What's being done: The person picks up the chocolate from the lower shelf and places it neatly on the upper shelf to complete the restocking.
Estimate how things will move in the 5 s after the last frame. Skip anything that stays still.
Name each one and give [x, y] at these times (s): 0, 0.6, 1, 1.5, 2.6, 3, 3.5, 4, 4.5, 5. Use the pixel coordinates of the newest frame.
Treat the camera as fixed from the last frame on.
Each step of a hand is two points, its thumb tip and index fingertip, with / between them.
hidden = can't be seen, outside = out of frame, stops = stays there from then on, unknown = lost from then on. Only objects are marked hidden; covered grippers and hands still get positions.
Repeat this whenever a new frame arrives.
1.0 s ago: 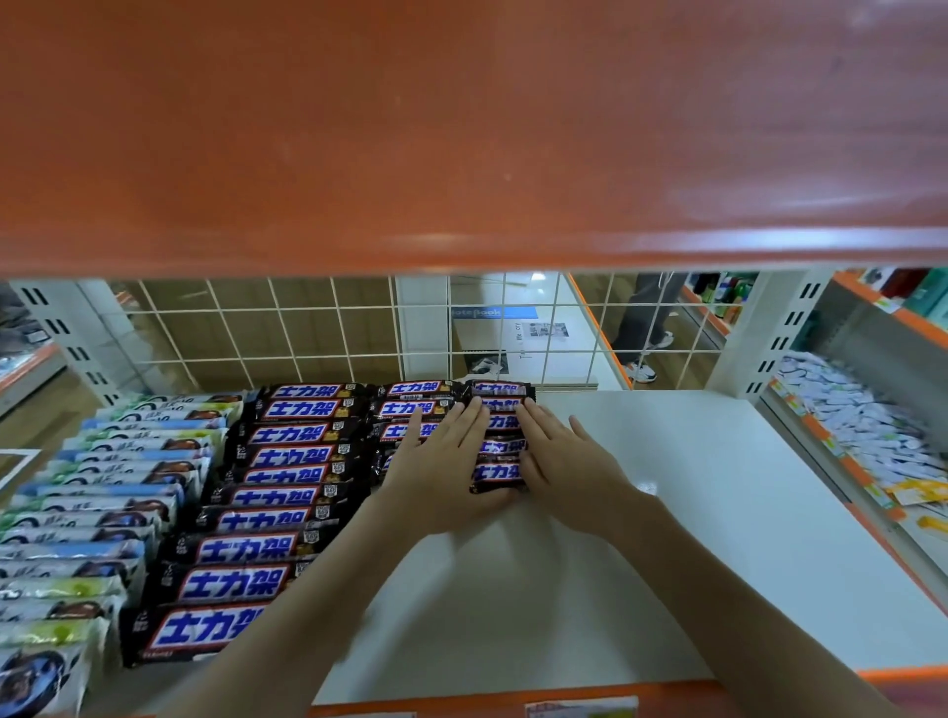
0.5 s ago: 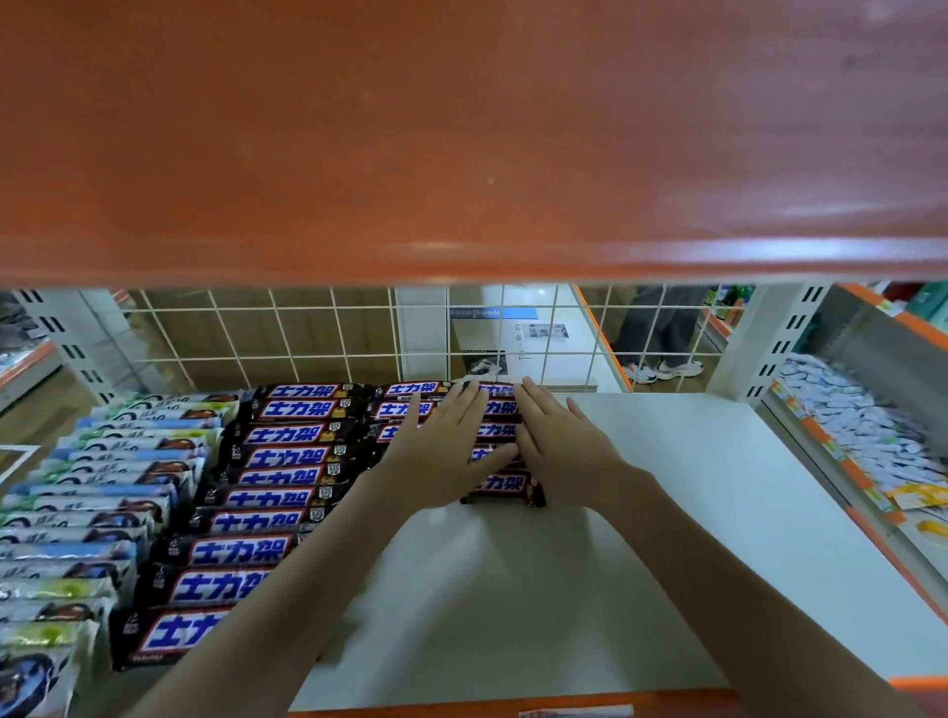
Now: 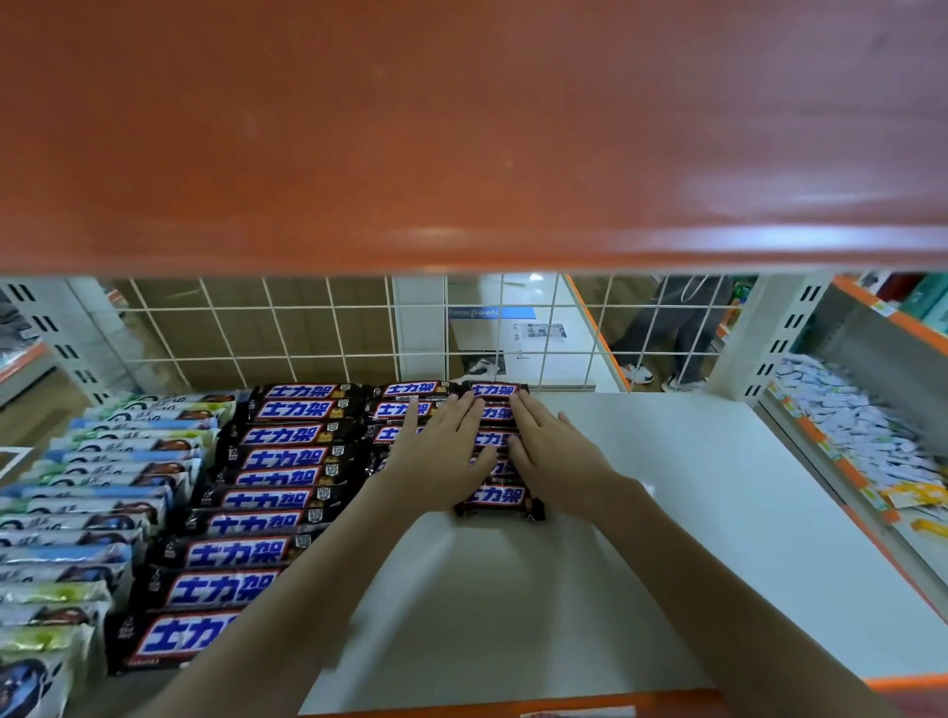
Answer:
left hand: [491, 439]/[482, 390] [499, 425]/[487, 378] [520, 506]/[494, 423] [479, 501]/[440, 441] [520, 485]/[491, 424] [497, 438]/[470, 388] [494, 438]/[469, 390] [456, 452]/[437, 402] [357, 478]/[365, 409] [349, 479]/[362, 415]
right hand: [510, 433]/[512, 390] [519, 418]/[522, 381] [528, 456]/[529, 418] [500, 497]/[517, 422] [511, 440]/[515, 402] [512, 414]/[516, 393] [507, 409]/[515, 378] [483, 448]/[491, 406] [434, 491]/[441, 429] [419, 533]/[413, 468]

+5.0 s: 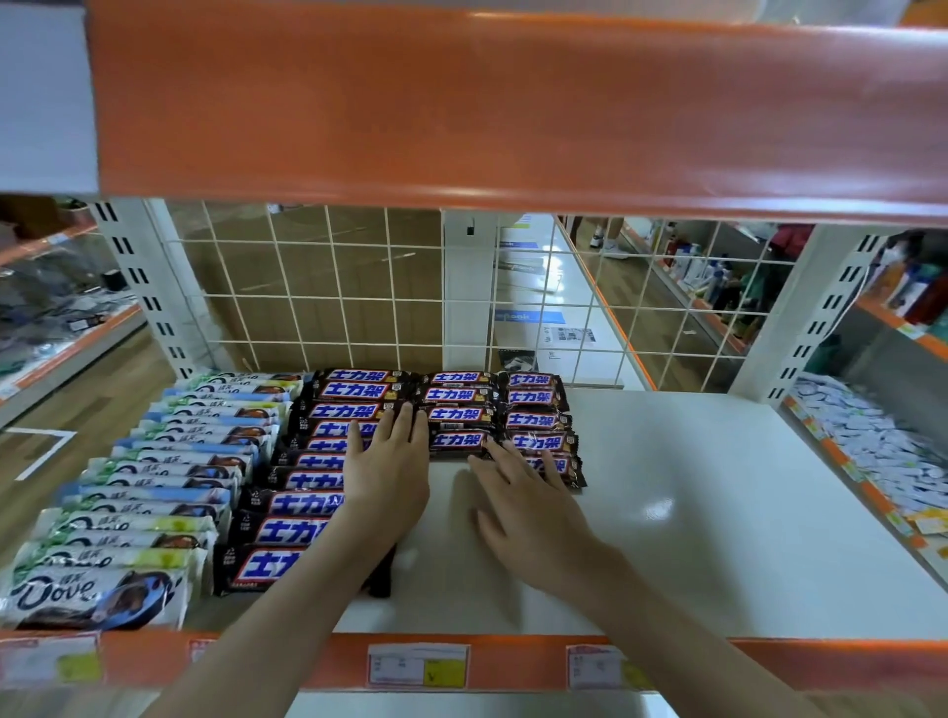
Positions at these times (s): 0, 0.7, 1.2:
left hand: [408, 450]/[420, 394] [490, 450]/[492, 415] [467, 468]/[470, 419]
right hand: [473, 496]/[466, 441] [508, 473]/[500, 427] [491, 489]/[483, 438]

